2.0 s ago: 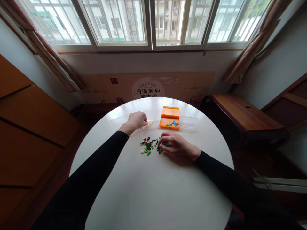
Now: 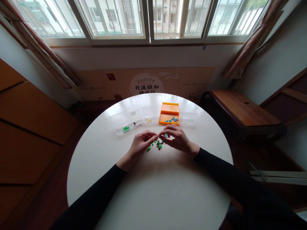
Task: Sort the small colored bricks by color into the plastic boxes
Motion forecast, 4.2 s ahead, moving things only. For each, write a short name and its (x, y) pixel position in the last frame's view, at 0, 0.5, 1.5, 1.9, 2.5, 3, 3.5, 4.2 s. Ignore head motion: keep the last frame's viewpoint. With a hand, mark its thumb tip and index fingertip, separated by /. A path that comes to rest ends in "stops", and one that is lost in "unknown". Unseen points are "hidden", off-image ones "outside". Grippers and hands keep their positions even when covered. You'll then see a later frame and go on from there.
small white brick: (159, 135) (162, 131) (180, 120) (184, 121) (183, 120) hidden hidden hidden
left hand: (159, 137)/(158, 139) (155, 136)/(155, 136) (147, 136)/(148, 136) (148, 136)/(149, 137) (146, 136)/(148, 137) (147, 140)/(149, 141) (143, 141)/(145, 141) (146, 142)/(147, 142)
right hand: (160, 137)/(159, 137) (162, 132)/(162, 132) (180, 119)/(181, 121) (184, 120)/(185, 121) (183, 119)/(183, 121) (166, 136)/(164, 135) (170, 142)/(167, 142) (165, 141)/(164, 141)

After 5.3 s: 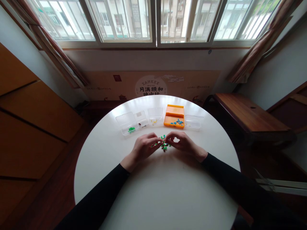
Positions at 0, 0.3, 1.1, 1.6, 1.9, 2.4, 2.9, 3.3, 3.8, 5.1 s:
small green brick: (162, 141) (163, 141) (133, 129) hidden hidden hidden hidden hidden hidden hidden
small green brick: hidden hidden hidden hidden hidden hidden (164, 140) (161, 138) (133, 129) hidden
left hand: (162, 144)/(163, 142) (163, 143)/(163, 143) (130, 128)/(130, 129) (145, 133)/(145, 133) (154, 142)/(156, 142) (158, 141)/(159, 140) (165, 141)/(163, 141) (160, 138)/(159, 139) (131, 126)/(129, 128) (163, 143)/(162, 141)
right hand: (166, 142)/(166, 142) (167, 143)/(166, 143) (173, 136)/(172, 136) (176, 137)/(173, 136) (176, 136)/(175, 137) (169, 135)/(169, 137) (165, 140)/(166, 142) (167, 138)/(168, 140) (178, 143)/(176, 143) (167, 142)/(167, 141)

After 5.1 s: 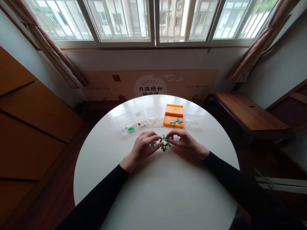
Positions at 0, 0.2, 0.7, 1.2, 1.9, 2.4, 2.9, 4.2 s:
small green brick: (163, 141) (163, 140) (162, 141) (134, 126) hidden hidden hidden hidden
small blue brick: hidden hidden hidden (168, 136) (170, 134) (180, 121) hidden hidden
left hand: (163, 143)/(161, 141) (163, 143)/(162, 141) (162, 141)/(161, 142) (133, 125)/(133, 127) (140, 129)/(140, 132) (153, 138)/(153, 139) (154, 139)/(155, 139) (156, 141)/(157, 139)
right hand: (166, 142)/(166, 140) (166, 143)/(165, 141) (166, 143)/(166, 141) (169, 138)/(168, 138) (171, 134)/(170, 135) (181, 123)/(180, 122) (173, 133)/(171, 132) (167, 138)/(166, 139)

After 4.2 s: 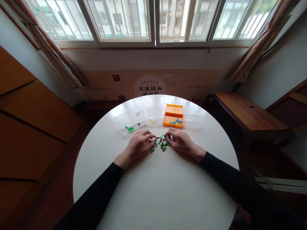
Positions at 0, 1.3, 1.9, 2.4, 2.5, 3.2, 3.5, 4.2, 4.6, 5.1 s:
small blue brick: (166, 137) (177, 121) hidden hidden hidden hidden hidden hidden hidden hidden
left hand: (155, 141)/(156, 139) (154, 141)/(156, 139) (156, 141)/(157, 139) (156, 142)/(158, 139) (156, 142)/(157, 139) (157, 142)/(158, 140) (156, 142)/(158, 140) (156, 142)/(158, 140) (163, 143)/(163, 143) (163, 141)/(163, 142)
right hand: (166, 138)/(166, 139) (178, 121)/(177, 122) (172, 129)/(171, 128) (172, 143)/(170, 144) (171, 143)/(170, 144) (169, 139)/(169, 140) (171, 141)/(170, 142) (169, 139)/(170, 141) (167, 137)/(166, 138) (165, 140)/(165, 140)

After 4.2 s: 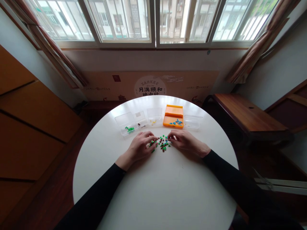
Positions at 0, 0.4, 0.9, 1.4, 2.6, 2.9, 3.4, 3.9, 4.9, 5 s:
small blue brick: (168, 138) (165, 136) (163, 139) (163, 139) (175, 124) hidden hidden hidden hidden hidden
small blue brick: hidden hidden hidden hidden hidden hidden hidden (171, 140) (163, 140) (162, 139)
left hand: (157, 143)/(158, 141) (163, 144)/(163, 143) (163, 142)/(163, 142) (163, 141)/(163, 142) (161, 141)/(162, 142) (160, 141)/(161, 142) (157, 141)/(160, 141) (157, 142)/(160, 141) (162, 142)/(161, 142) (161, 141)/(160, 142)
right hand: (169, 140)/(170, 142) (167, 138)/(166, 139) (165, 140)/(165, 141) (164, 142)/(164, 140) (176, 124)/(176, 125) (179, 122)/(179, 123) (174, 135)/(171, 135) (174, 142)/(173, 143) (163, 142)/(164, 143) (164, 142)/(164, 142)

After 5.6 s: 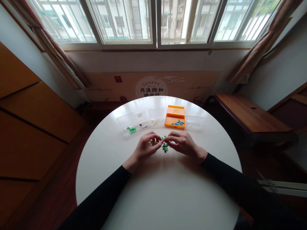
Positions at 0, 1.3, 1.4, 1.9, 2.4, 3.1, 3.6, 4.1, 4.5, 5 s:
small blue brick: (164, 140) (178, 124) hidden hidden hidden hidden hidden hidden hidden hidden
left hand: (163, 141)/(162, 142) (160, 141)/(160, 141) (160, 142)/(161, 142) (163, 145)/(162, 144) (163, 145)/(163, 145) (161, 142)/(161, 144) (153, 144)/(154, 141) (151, 138)/(152, 138) (150, 140)/(151, 141) (148, 141)/(148, 141)
right hand: (166, 142)/(164, 142) (178, 123)/(181, 127) (176, 126)/(178, 130) (169, 145)/(168, 143) (168, 144)/(167, 144) (167, 142)/(167, 142) stops

